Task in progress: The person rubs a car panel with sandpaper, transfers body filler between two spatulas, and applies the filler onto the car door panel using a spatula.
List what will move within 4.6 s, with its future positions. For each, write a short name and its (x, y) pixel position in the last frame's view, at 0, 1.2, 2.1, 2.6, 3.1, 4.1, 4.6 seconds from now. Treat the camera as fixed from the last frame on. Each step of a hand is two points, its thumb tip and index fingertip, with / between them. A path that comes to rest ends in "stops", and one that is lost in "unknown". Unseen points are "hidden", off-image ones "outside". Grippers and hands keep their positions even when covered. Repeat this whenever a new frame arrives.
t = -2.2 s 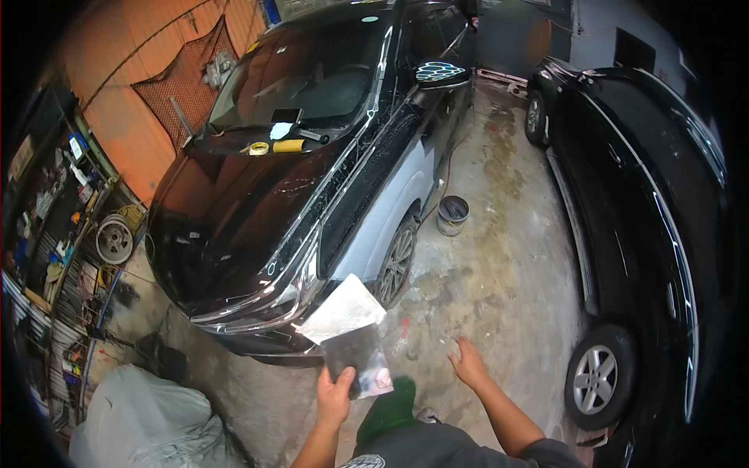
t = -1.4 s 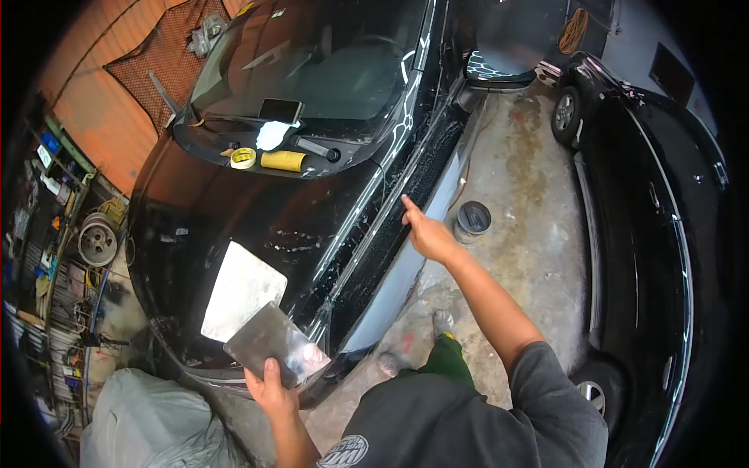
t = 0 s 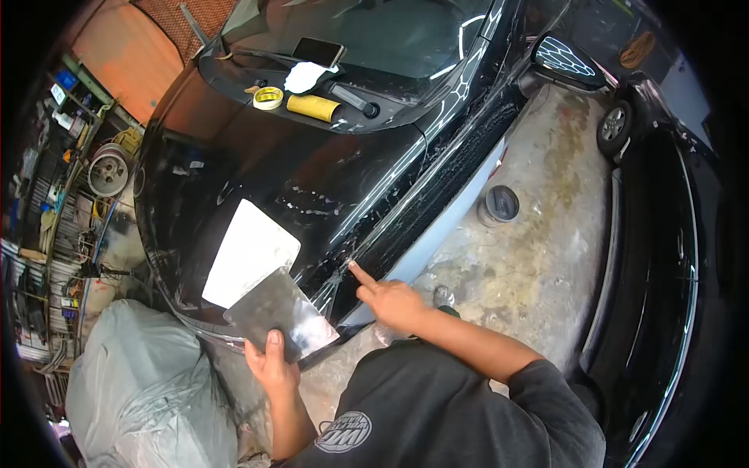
steel spatula with pink filler blob: (282, 317) (269, 325) (260, 378) (273, 371) (302, 305) (285, 320) (316, 172)
shiny steel spatula: (249, 252) (233, 261) (206, 339) (210, 332) (245, 246) (231, 260) (311, 97)
curled yellow sandpaper: (314, 108) (314, 108) (308, 107) (378, 131) (459, 284) (434, 274) (466, 306)
left hand: (272, 331)/(260, 312) (263, 340)/(252, 318) (258, 393)/(244, 381) (273, 390)/(253, 378) (300, 323)/(277, 307) (282, 338)/(254, 324) (299, 182)/(288, 165)
right hand: (374, 303)/(370, 299) (375, 245)/(372, 275) (333, 104)/(329, 101) (410, 81)/(388, 78) (479, 272)/(470, 267) (439, 273)/(424, 274) (460, 299)/(445, 295)

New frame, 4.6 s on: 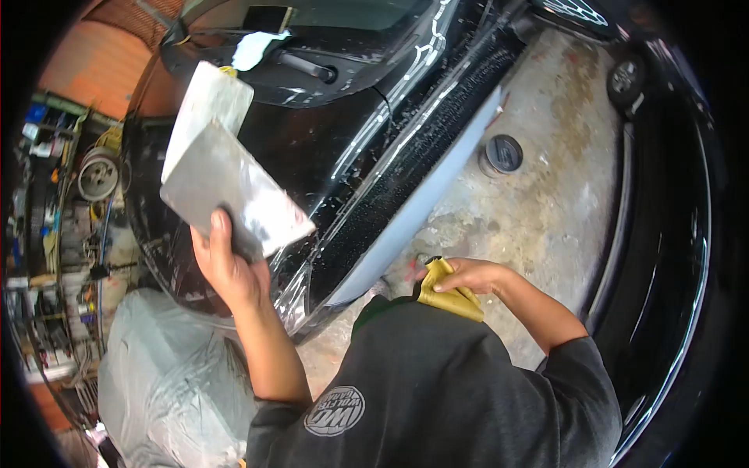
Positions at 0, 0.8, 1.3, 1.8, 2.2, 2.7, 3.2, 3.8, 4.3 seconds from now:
steel spatula with pink filler blob: (234, 191) (306, 148) (299, 153) (290, 149) (293, 148) (301, 147) stops
shiny steel spatula: (211, 105) (301, 73) (281, 86) (269, 86) (273, 84) (281, 83) (282, 83) (284, 83) (288, 82)
curled yellow sandpaper: (448, 292) (379, 315) (351, 275) (366, 251) (367, 247) (371, 250) (374, 249) (378, 244) (383, 244)
left hand: (213, 213)/(207, 188) (292, 149)/(305, 129) (284, 154)/(299, 134) (275, 148)/(292, 132) (279, 148)/(294, 132) (287, 148)/(299, 130) (287, 148)/(300, 129) stops
right hand: (437, 292)/(422, 283) (378, 301)/(377, 282) (340, 249)/(345, 247) (339, 233)/(347, 230) (336, 231)/(345, 227) (337, 233)/(346, 231) stops

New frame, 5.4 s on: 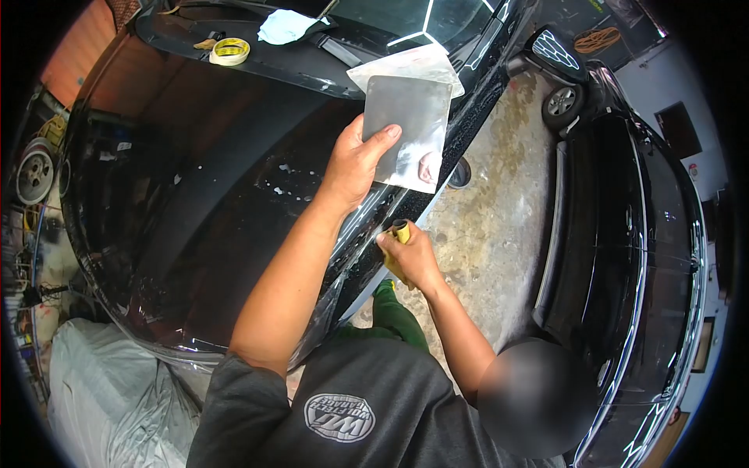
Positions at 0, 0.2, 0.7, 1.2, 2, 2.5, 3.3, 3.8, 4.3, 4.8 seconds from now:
steel spatula with pink filler blob: (404, 132) (403, 132) (338, 93) (282, 79) (372, 106) (367, 105) (359, 104) (343, 106) (338, 111) (349, 108)
shiny steel spatula: (409, 63) (408, 63) (334, 20) (279, 5) (400, 35) (391, 34) (378, 33) (369, 51) (358, 60) (373, 46)
curled yellow sandpaper: (397, 252) (400, 248) (436, 236) (327, 54) stops
right hand: (379, 236)/(387, 237) (381, 232)/(390, 234) (429, 208)/(432, 211) (452, 113)/(472, 98) (378, 284)/(386, 236) (382, 285)/(384, 239) (415, 307)/(415, 296) (393, 339)/(414, 325) (398, 323)/(414, 310) (406, 332)/(418, 324)

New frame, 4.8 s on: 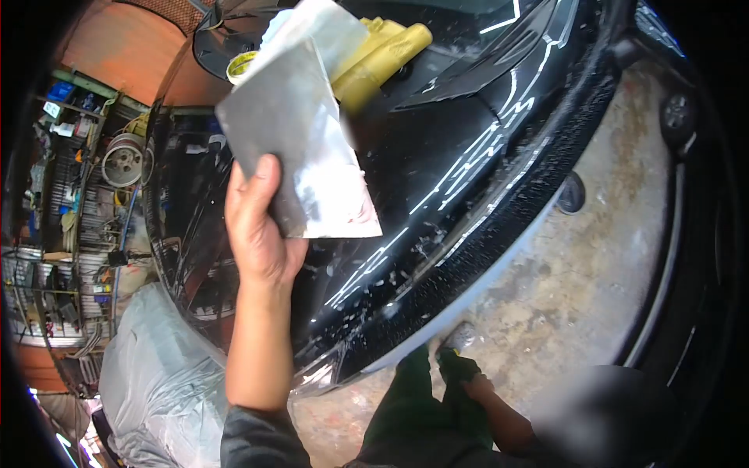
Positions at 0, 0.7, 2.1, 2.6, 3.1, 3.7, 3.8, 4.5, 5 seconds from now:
steel spatula with pink filler blob: (301, 146) (310, 161) (298, 156) (304, 159) outside (506, 458) (507, 460) (494, 424) (495, 388)
shiny steel spatula: (318, 32) (285, 35) (263, 45) (280, 27) (584, 430) (567, 463) (539, 465) (519, 461) outside
left hand: (259, 162)/(269, 130) (279, 160)/(301, 126) (268, 153)/(293, 118) (274, 161)/(303, 119) outside/(507, 449) outside/(508, 439) outside/(509, 440) (486, 430)/(502, 398) (487, 398)/(499, 375)
right hand: (461, 384)/(479, 376) (387, 359)/(399, 313) (390, 325)/(401, 325) (420, 350)/(430, 343) (600, 449)/(593, 414) outside outside outside outside

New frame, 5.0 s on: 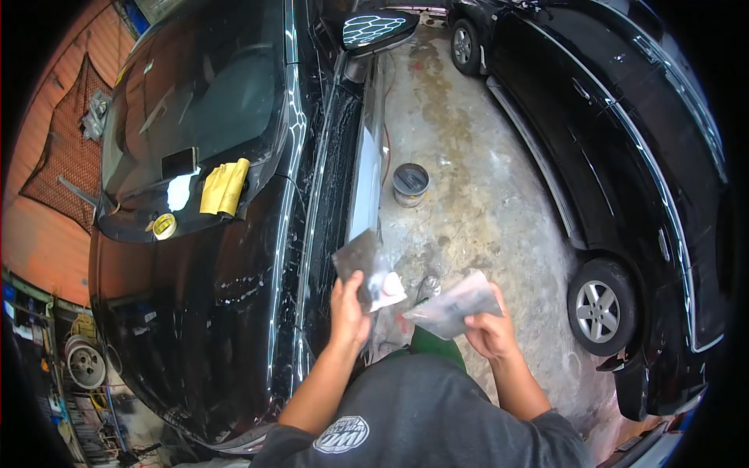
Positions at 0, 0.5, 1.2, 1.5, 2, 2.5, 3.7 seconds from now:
steel spatula with pink filler blob: (369, 271) (384, 286) (374, 276) (370, 288) (386, 293) (375, 284) (240, 235)
shiny steel spatula: (454, 307) (444, 291) (421, 317) (450, 279) (450, 287) (424, 323) (421, 315)
left hand: (365, 276)/(367, 267) (376, 287)/(376, 275) (365, 281)/(360, 265) (362, 291)/(357, 274) (382, 298)/(376, 277) (367, 288)/(363, 272) (231, 245)/(221, 234)
right hand: (466, 319)/(473, 283) (457, 322)/(435, 298) (429, 348)/(406, 342) (453, 311)/(431, 295) (445, 325)/(420, 318) (427, 351)/(407, 340) (431, 329)/(420, 298)

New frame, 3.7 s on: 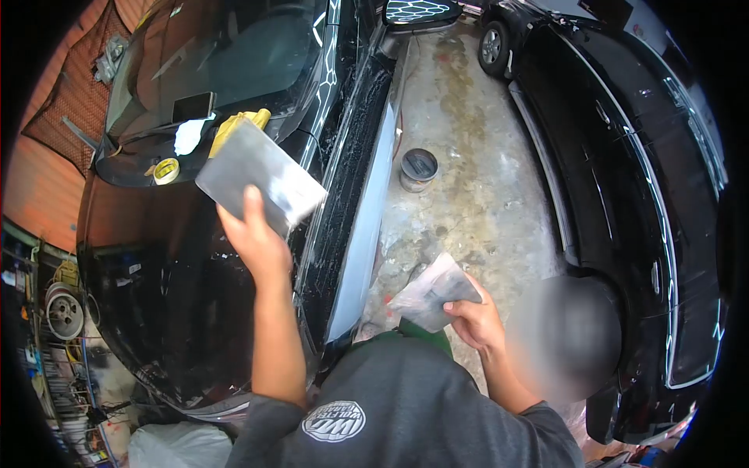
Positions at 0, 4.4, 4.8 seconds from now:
steel spatula with pink filler blob: (260, 179) hidden (262, 141)
shiny steel spatula: (435, 294) hidden (463, 255)

